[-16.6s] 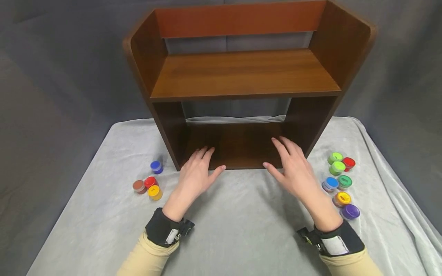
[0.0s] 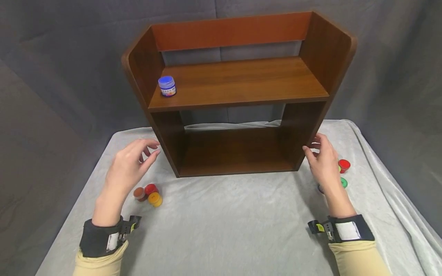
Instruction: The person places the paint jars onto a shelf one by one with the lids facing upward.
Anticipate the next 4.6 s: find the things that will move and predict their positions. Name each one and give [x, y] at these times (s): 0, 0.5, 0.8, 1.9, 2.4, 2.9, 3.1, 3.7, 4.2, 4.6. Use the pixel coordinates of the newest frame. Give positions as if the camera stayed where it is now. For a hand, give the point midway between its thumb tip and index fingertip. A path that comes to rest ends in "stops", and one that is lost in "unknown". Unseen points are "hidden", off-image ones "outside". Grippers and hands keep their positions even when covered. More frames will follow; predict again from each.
small yellow paint jar: [155, 199] [155, 199] [155, 199] [158, 199] [169, 191] [172, 191] [172, 192] [175, 190] [182, 182] [188, 172]
left hand: [163, 150] [165, 184] [164, 193] [163, 195] [173, 188] [177, 189] [176, 192] [181, 190] [188, 183] [194, 175]

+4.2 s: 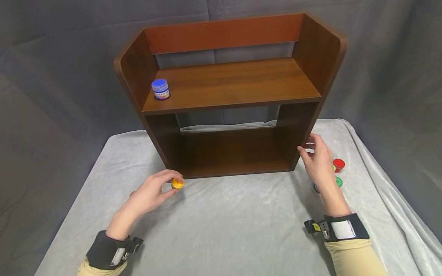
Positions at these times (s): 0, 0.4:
small yellow paint jar: [178, 184] [184, 174]
left hand: [184, 185] [190, 177]

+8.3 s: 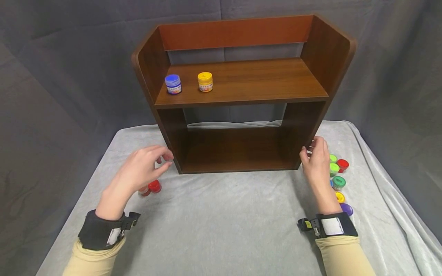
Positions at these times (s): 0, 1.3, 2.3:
small brown paint jar: [144, 191] hidden [138, 164]

